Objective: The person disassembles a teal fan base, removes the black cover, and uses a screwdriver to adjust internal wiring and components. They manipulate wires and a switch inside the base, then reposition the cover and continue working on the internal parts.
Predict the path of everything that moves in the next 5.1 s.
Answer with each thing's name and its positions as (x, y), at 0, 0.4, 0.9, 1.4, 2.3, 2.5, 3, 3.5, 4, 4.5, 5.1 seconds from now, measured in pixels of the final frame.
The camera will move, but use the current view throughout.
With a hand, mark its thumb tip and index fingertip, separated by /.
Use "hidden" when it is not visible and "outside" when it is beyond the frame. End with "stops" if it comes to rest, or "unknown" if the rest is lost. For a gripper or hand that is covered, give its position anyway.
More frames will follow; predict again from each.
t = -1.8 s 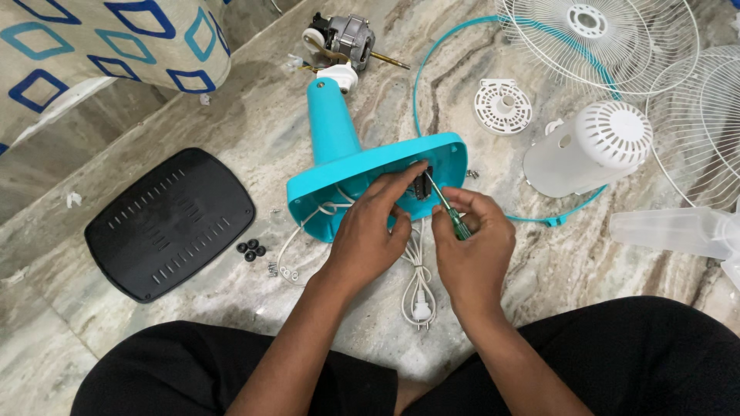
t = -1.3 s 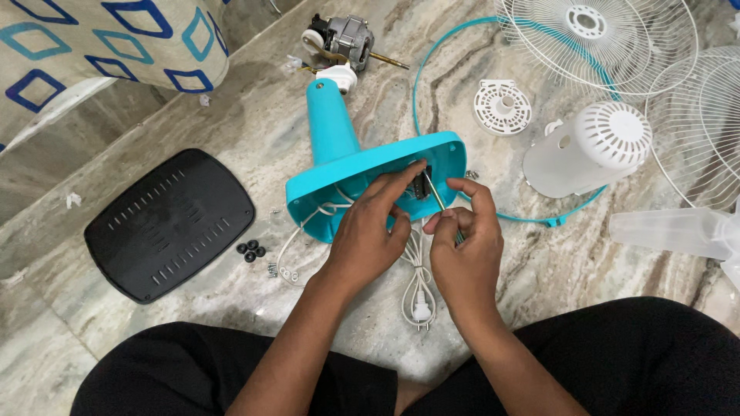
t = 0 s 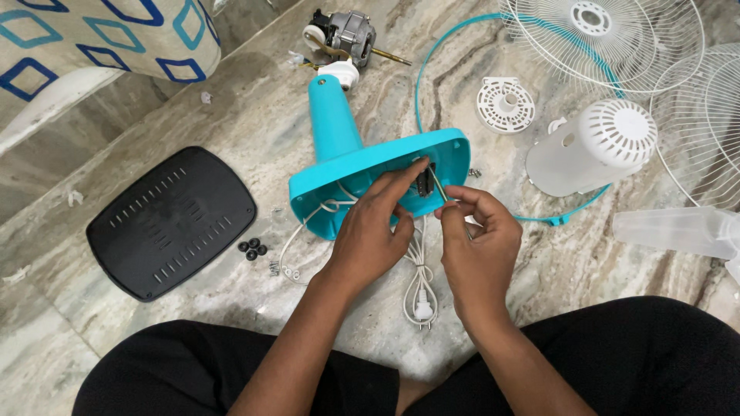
right hand: (450, 206)/(444, 190) (453, 207)/(442, 197) (454, 202)/(442, 194) (442, 208)/(444, 195) (456, 206)/(459, 180) (447, 206)/(457, 180) (442, 199)/(445, 192) (447, 199)/(445, 194) (447, 197)/(445, 192) (443, 197)/(446, 193) (466, 206)/(450, 186)

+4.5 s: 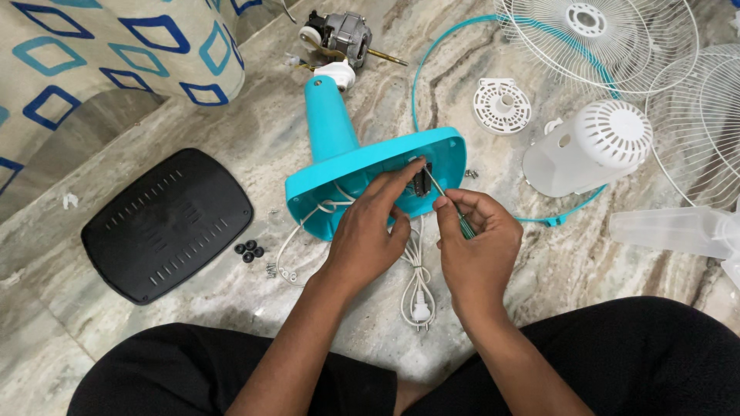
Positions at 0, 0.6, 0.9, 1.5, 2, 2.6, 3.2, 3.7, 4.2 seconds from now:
right hand: (440, 198)/(444, 195) (463, 208)/(447, 188) (447, 216)/(446, 187) (443, 199)/(449, 186) (448, 210)/(455, 194) (457, 200)/(444, 194) (445, 205)/(455, 192) (455, 201)/(464, 185) (443, 200)/(447, 197)

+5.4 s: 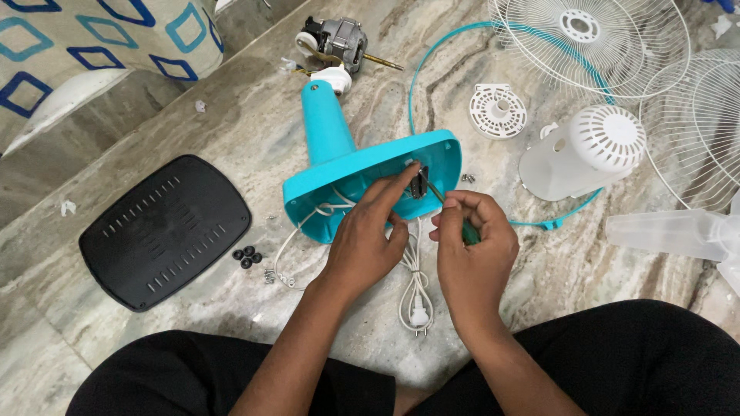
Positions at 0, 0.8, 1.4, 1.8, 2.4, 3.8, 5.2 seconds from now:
green-handled screwdriver: (450, 209) (458, 203) (483, 190) (495, 194) (457, 200) (447, 202) (443, 204)
left hand: (401, 229)/(416, 163) (400, 229)/(414, 161) (384, 215)/(396, 180) (376, 220)/(379, 209) (363, 241)/(363, 243) (249, 201)/(250, 200) (257, 210)/(259, 207)
right hand: (450, 201)/(447, 197) (452, 202)/(456, 197) (478, 201)/(476, 185) (465, 196)/(463, 191) (426, 212)/(425, 206) (416, 214)/(413, 208) (410, 216)/(408, 210)

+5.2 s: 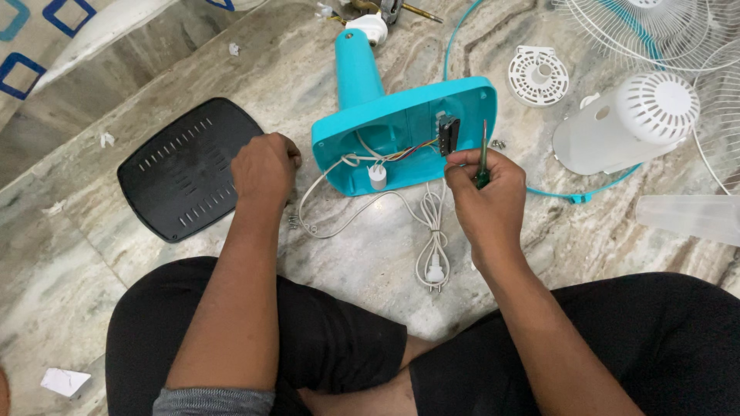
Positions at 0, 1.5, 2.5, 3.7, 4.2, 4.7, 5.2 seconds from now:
green-handled screwdriver: (483, 158) (521, 147) (433, 146) (496, 119) (509, 108) (539, 119) (542, 125)
left hand: (293, 159)/(294, 156) (292, 122)/(286, 116) (309, 120)/(309, 113) stops
right hand: (449, 168)/(447, 162) (487, 155)/(486, 150) (394, 155)/(393, 149) (439, 140)/(440, 128) (448, 130)/(447, 116) (481, 144)/(482, 127) (485, 152)/(482, 135)

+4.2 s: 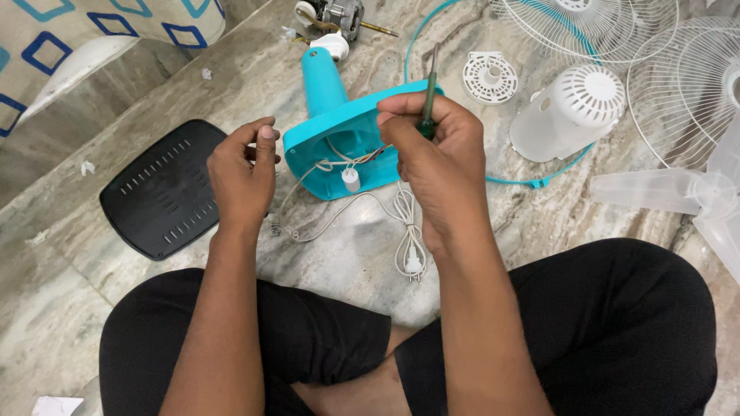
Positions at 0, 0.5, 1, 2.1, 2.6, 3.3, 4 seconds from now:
green-handled screwdriver: (430, 98) (462, 107) (464, 112) (449, 156) (450, 157) (451, 154) (446, 157)
left hand: (271, 125)/(270, 120) (271, 125)/(271, 120) (270, 125)/(272, 121) (295, 137)/(286, 125) stops
right hand: (381, 122)/(381, 110) (416, 133)/(416, 119) (420, 140)/(418, 126) (425, 170)/(435, 144) (423, 171)/(440, 145) (422, 170)/(431, 148) (419, 173)/(430, 148)

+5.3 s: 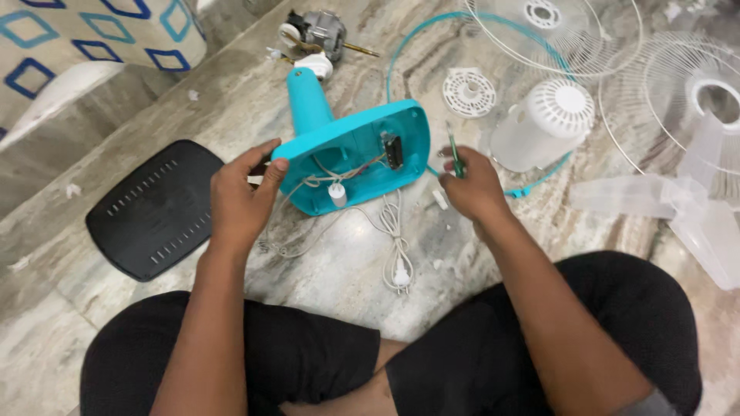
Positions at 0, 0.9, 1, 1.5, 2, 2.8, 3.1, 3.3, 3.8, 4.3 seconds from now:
green-handled screwdriver: (454, 155) (460, 133) (462, 134) (424, 164) (426, 156) (411, 177) (392, 193) (398, 203) (424, 210) (424, 200)
black push-button switch: (393, 151) (393, 151) (393, 151) (394, 153) (392, 153) (375, 175) (359, 188) (361, 210) (343, 243) (349, 241)
left hand: (288, 157)/(276, 140) (295, 164)/(281, 135) (296, 163)/(281, 133) (324, 170)/(303, 144) (380, 188)/(371, 149) (382, 191)/(361, 176) (363, 195)/(351, 198) (353, 210)/(346, 197) (331, 252)/(333, 233) (325, 245)/(319, 220)
right hand: (443, 176)/(443, 151) (432, 136)/(439, 138) (428, 138)/(438, 143) (394, 167)/(413, 141) (397, 163)/(403, 154) (382, 196)/(393, 191) (369, 210)/(375, 201) (373, 213)/(380, 206) (411, 229)/(415, 219) (416, 220)/(417, 209)

